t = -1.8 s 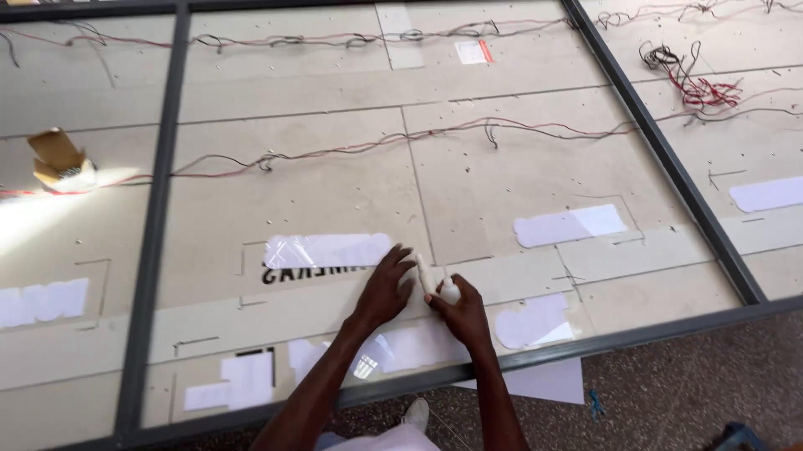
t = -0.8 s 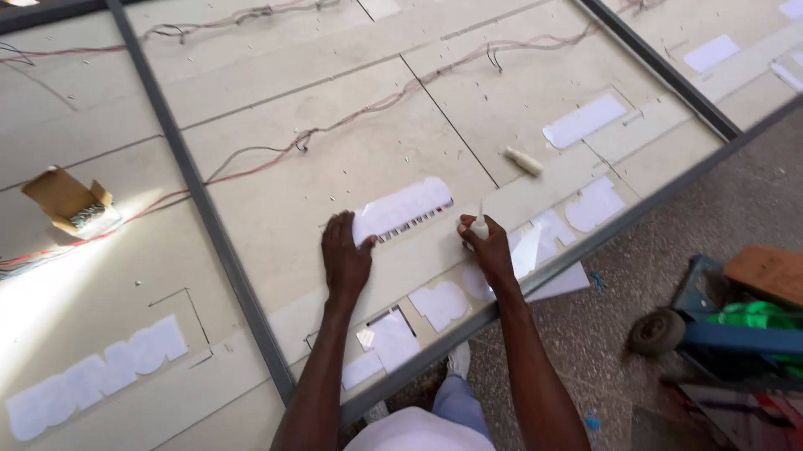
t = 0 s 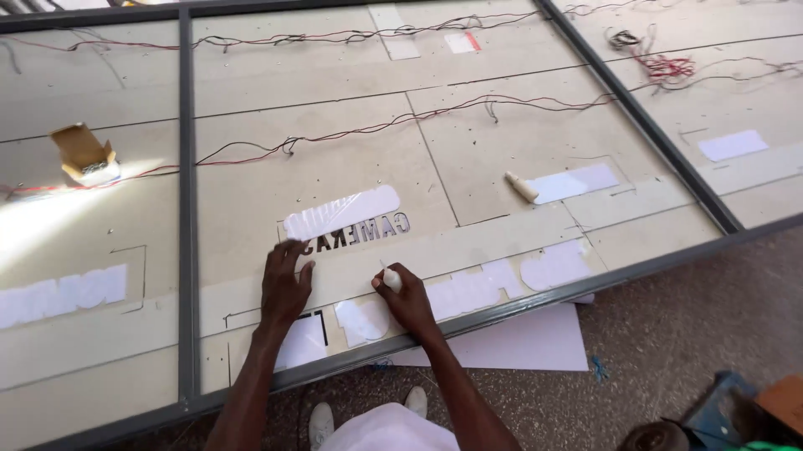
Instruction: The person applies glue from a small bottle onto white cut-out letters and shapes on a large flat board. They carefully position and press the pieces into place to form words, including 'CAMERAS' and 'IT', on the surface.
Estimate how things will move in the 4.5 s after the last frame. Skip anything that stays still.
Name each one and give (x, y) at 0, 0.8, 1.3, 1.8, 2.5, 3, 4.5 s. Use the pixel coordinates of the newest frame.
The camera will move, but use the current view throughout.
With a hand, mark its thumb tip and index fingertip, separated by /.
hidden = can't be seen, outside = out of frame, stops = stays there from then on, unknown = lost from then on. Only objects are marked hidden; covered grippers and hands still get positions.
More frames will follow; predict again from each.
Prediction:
small white glue bottle: (391, 278) (342, 308) (327, 312) (319, 317) (370, 261) (296, 304) (352, 265)
notched square white cut-out: (302, 341) (307, 335) (292, 333) (282, 332) (317, 256) (317, 256) hidden
small white rectangular strip: hidden hidden (271, 346) (262, 344) (256, 334) (267, 332) (225, 327)
left hand: (310, 262)/(308, 246) (301, 342)/(295, 313) (267, 335)/(271, 315) (261, 332)/(261, 322) (260, 343)/(254, 320) (278, 329)/(274, 305) (328, 291)/(323, 251)
right hand: (372, 281)/(378, 280) (325, 322)/(330, 327) (298, 316)/(311, 321) (293, 327)/(302, 316) (355, 259)/(362, 248) (277, 324)/(276, 313) (323, 269)/(335, 259)

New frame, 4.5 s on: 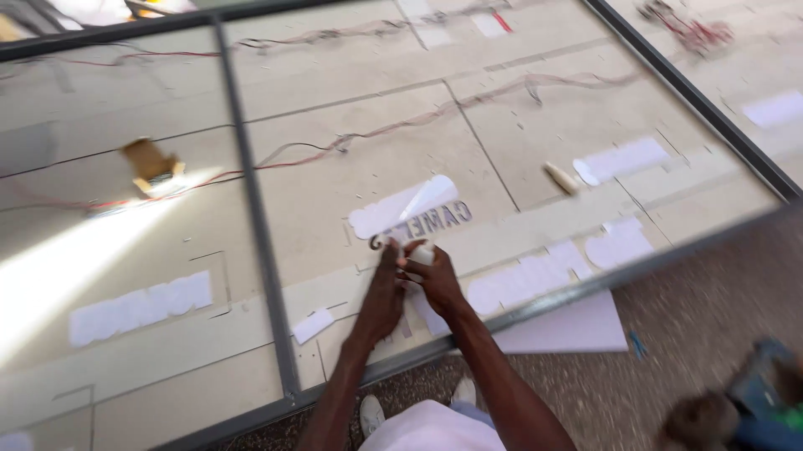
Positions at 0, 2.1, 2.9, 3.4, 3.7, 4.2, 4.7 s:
small white glue bottle: (423, 256) (407, 314) (409, 291) (420, 290) (420, 294) (414, 298) (404, 304)
notched square white cut-out: hidden hidden hidden hidden hidden (340, 309) (318, 316)
right hand: (397, 262)/(404, 252) (383, 316)/(388, 306) (414, 282)/(405, 269) (408, 289)/(416, 285) (410, 290)/(420, 288) (404, 299)/(412, 293) (392, 304)/(402, 298)

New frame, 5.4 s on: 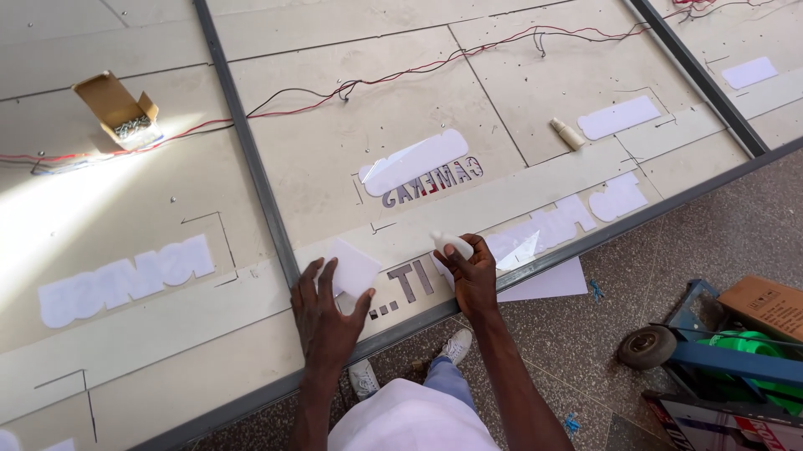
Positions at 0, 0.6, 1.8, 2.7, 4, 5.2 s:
small white glue bottle: (454, 247) (435, 232) (441, 233) (440, 234) (449, 231) (410, 269)
notched square white cut-out: (351, 269) (335, 237) (335, 237) (335, 237) (350, 241) (340, 252)
left hand: (369, 293)/(333, 262) (398, 286)/(388, 281) (406, 278)/(411, 271) (394, 273)/(398, 274) (357, 266)/(340, 222) (353, 274)/(324, 239)
right hand: (450, 247)/(460, 241) (422, 239)/(432, 220) (429, 240)/(438, 226) (428, 238)/(437, 224) (432, 234)/(441, 216) (396, 280)/(396, 266)

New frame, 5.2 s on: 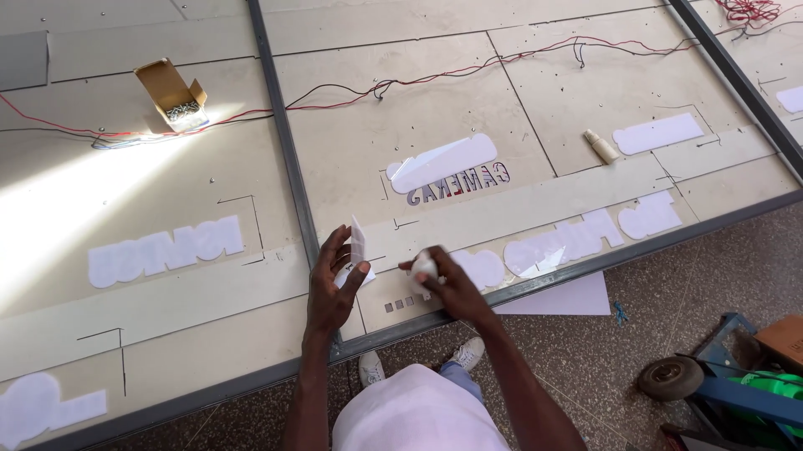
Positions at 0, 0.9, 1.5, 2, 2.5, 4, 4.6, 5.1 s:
small white glue bottle: (424, 267) (409, 272) (403, 274) (458, 252) (454, 254) (446, 256) stops
notched square white cut-out: (358, 243) (356, 244) (341, 243) (340, 262) (330, 250) (369, 254) stops
left hand: (368, 266)/(343, 229) (360, 269)/(349, 234) (349, 270)/(334, 236) (321, 278)/(343, 249) (315, 266)/(335, 239) (379, 281)/(359, 250) stops
right hand: (409, 275)/(411, 262) (400, 281)/(401, 259) (402, 281)/(391, 272) (448, 257)/(454, 239) (443, 263)/(450, 242) (434, 259)/(442, 251) stops

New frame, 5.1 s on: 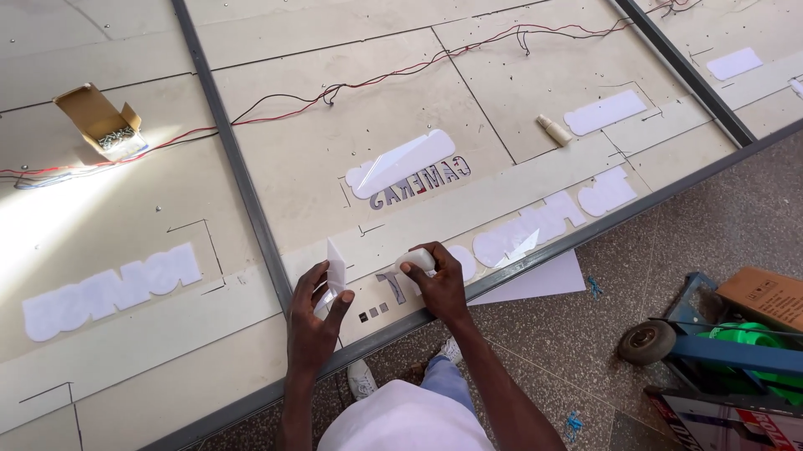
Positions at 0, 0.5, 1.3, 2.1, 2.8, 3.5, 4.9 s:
small white glue bottle: (417, 261) (412, 264) (416, 266) (428, 263) (441, 260) (450, 264) (455, 291)
right hand: (403, 265)/(412, 257) (396, 268)/(407, 258) (400, 268)/(411, 261) (411, 264)/(423, 259) (425, 258)/(438, 254) (434, 262)/(447, 259) (434, 294)/(448, 288)

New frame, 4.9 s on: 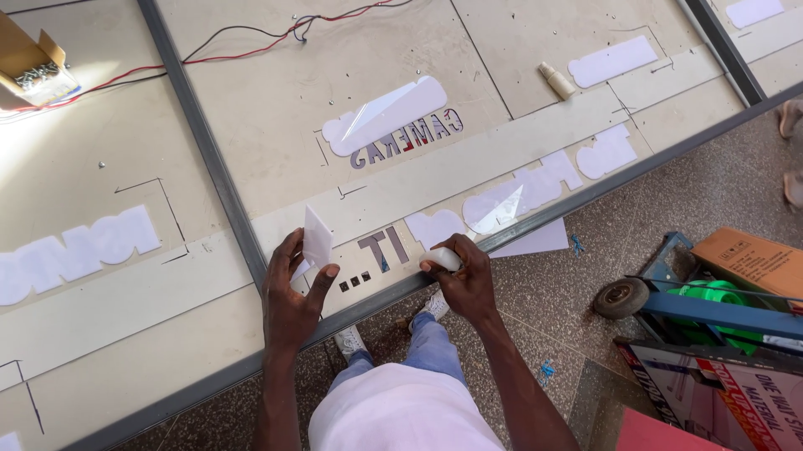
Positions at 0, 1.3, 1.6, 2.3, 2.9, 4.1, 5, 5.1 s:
small white glue bottle: (442, 259) (419, 246) (426, 259) (416, 267) (404, 250) (385, 233) (427, 234) (424, 233)
right hand: (420, 262)/(435, 256) (399, 247)/(413, 241) (407, 260)/(420, 255) (398, 273)/(409, 266) (386, 255)/(399, 249) (367, 237)/(382, 233) (408, 232)/(423, 230) (407, 231)/(421, 230)

